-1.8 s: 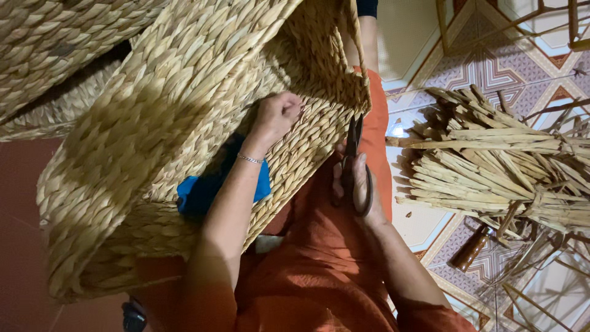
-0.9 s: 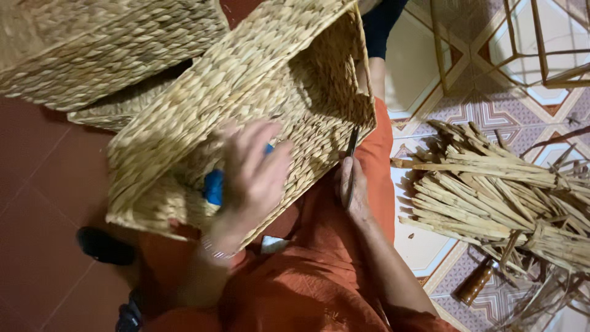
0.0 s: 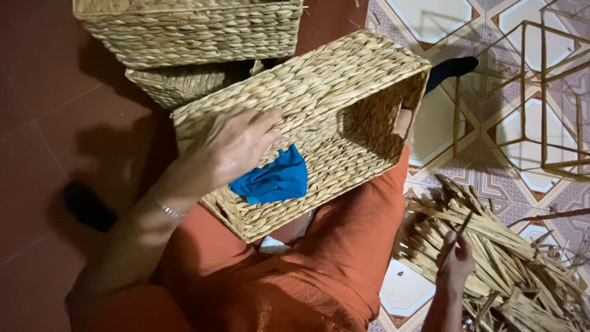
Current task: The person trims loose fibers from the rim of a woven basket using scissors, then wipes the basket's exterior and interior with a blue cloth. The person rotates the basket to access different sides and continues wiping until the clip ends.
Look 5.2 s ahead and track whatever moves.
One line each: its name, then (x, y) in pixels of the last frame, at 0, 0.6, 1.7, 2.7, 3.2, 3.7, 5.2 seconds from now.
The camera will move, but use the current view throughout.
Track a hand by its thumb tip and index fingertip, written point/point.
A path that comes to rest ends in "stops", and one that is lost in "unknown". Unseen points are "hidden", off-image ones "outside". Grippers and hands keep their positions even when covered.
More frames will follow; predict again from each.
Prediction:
rectangular woven basket: (304, 134) (297, 135) (288, 126) (279, 129) (288, 126) (275, 116) (280, 121)
black metal scissors: (456, 238) (392, 165) (320, 142) (293, 139) (433, 180) (441, 228) (413, 218)
blue cloth: (274, 179) (274, 179) (274, 179) (274, 179) (274, 179) (274, 179) (256, 177)
left hand: (273, 140)/(274, 129) (279, 117)/(277, 125) (283, 116)/(288, 116) (283, 100)/(279, 103) (230, 65)/(234, 48) (191, 114)/(220, 113) (223, 173)/(224, 135)
right hand: (453, 233)/(454, 234) (381, 179)/(404, 142) (344, 170)/(338, 122) (323, 163)/(318, 121) (430, 184)/(442, 170) (435, 223)/(451, 226) (262, 193)/(257, 169)

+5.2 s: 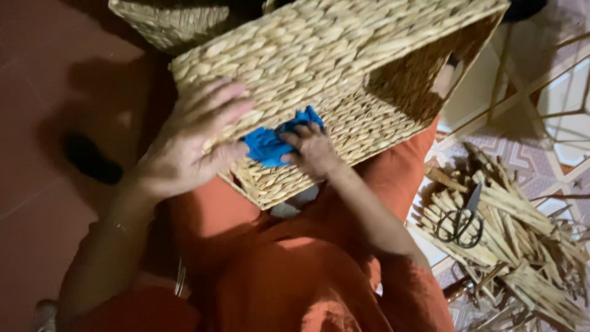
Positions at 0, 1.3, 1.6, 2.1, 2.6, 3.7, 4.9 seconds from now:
rectangular woven basket: (327, 88) (312, 106) (302, 108) (291, 115) (272, 119) (278, 110) (288, 106)
black metal scissors: (463, 218) (463, 218) (463, 218) (463, 218) (463, 218) (471, 218) (302, 147)
blue cloth: (278, 141) (371, 97) (372, 101) (386, 102) (377, 113) stops
left hand: (248, 150)/(251, 100) (225, 135)/(236, 105) (293, 178)/(301, 165) (278, 157)/(279, 134) (273, 146)/(274, 137) (276, 141)/(275, 143) (276, 140)/(273, 141)
right hand: (284, 160)/(280, 132) (385, 120)/(394, 107) (380, 126)/(393, 110) (382, 123)/(394, 104) (453, 181)/(458, 173) (461, 223)/(476, 215) (306, 162)/(306, 140)

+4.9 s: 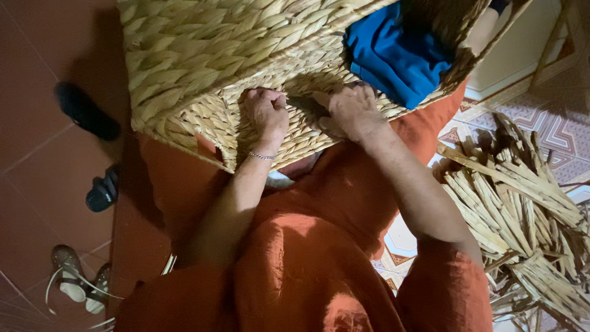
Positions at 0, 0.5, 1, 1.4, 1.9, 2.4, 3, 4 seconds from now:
rectangular woven basket: (300, 55) (301, 52) (307, 53) (317, 56) (331, 70) (325, 69) stops
black metal scissors: (313, 109) (309, 108) (366, 114) (367, 115) (347, 131) (265, 128) (268, 131) (278, 143)
left hand: (284, 98)/(281, 99) (280, 98)/(280, 97) (304, 91)/(304, 78) (311, 164)/(312, 158) (178, 101)/(190, 44) (203, 120)/(229, 67) (214, 123)/(232, 69) (214, 125)/(230, 71)
right hand: (317, 125)/(319, 99) (316, 116)/(315, 95) (353, 129)/(366, 101) (355, 129)/(368, 103) (334, 142)/(352, 109) (267, 147)/(273, 116) (265, 135)/(273, 131) (264, 139)/(279, 135)

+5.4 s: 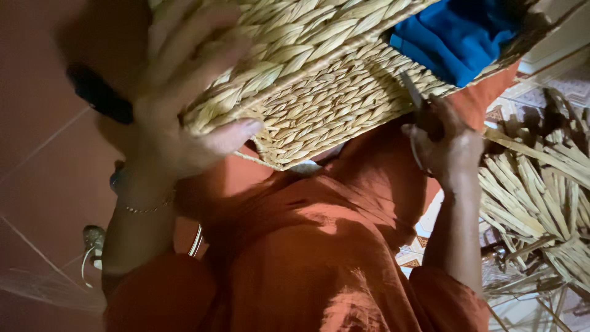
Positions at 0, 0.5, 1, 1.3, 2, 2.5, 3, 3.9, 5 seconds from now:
rectangular woven basket: (336, 51) (318, 46) (321, 30) (326, 24) (342, 14) outside outside (343, 3) (355, 26)
black metal scissors: (421, 111) (439, 118) (445, 122) (485, 136) (540, 189) (542, 199) stops
blue cloth: (452, 39) (452, 39) (452, 39) (452, 39) (452, 39) (463, 22) (460, 60) (578, 36) outside
left hand: (247, 114)/(243, 48) (221, 138)/(239, 73) (216, 103)/(228, 61) (235, 90)/(229, 44) (222, 62)/(221, 31) (231, 75)/(223, 37) (232, 58)/(223, 18) (205, 114)/(154, 83) (196, 45)/(183, 3)
right hand: (415, 131)/(438, 100) (425, 132)/(448, 105) (429, 135)/(454, 110) (470, 139)/(505, 120) (514, 186)/(550, 192) (422, 74)/(460, 30) (450, 92)/(473, 61) outside (418, 46)/(450, 1)

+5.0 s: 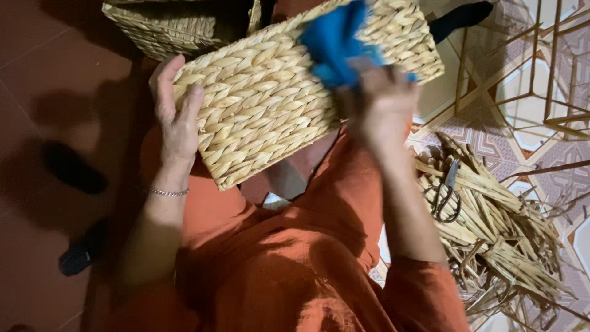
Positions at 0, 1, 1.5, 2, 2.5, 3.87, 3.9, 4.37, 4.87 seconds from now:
rectangular woven basket: (300, 88) (288, 89) (292, 90) (291, 91) (301, 88) (301, 79) (298, 83) (307, 78) (286, 86)
blue cloth: (338, 44) (396, 46) (396, 50) (395, 48) (396, 50) (350, 54) (380, 42) (221, 119) outside
left hand: (190, 89)/(181, 64) (300, 150)/(289, 140) (305, 142)/(298, 141) (302, 142)/(300, 143) (304, 147)/(302, 145) (244, 178)/(233, 135) (246, 177)/(235, 135) (249, 176)/(233, 143) (245, 183)/(220, 138)
right hand: (338, 85)/(348, 58) (401, 58)/(414, 33) (400, 62)/(418, 29) (396, 60)/(416, 28) (395, 63)/(411, 35) (382, 99)/(367, 66) (404, 83)/(393, 51) (247, 143)/(235, 113) (403, 24)/outside

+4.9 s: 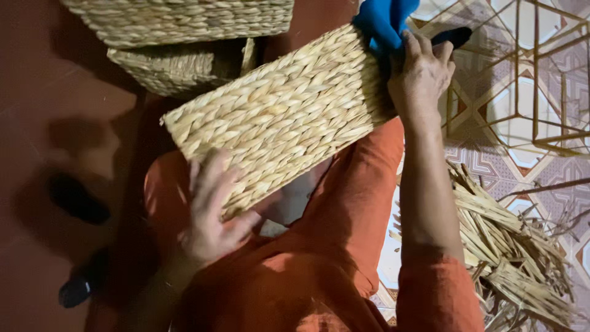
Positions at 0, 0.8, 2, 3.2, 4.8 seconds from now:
rectangular woven basket: (290, 115) (284, 117) (290, 118) (284, 131) (282, 127)
blue cloth: (385, 20) (297, 67) (441, 62) (406, 124) (324, 110)
left hand: (251, 208)/(229, 164) (173, 155)/(163, 127) (154, 147)/(161, 121) (161, 164)/(172, 153) (195, 146)/(178, 135)
right hand: (396, 60)/(404, 34) (353, 96)/(338, 70) (438, 68)/(441, 57) (401, 112)/(398, 110) (321, 149)/(321, 123)

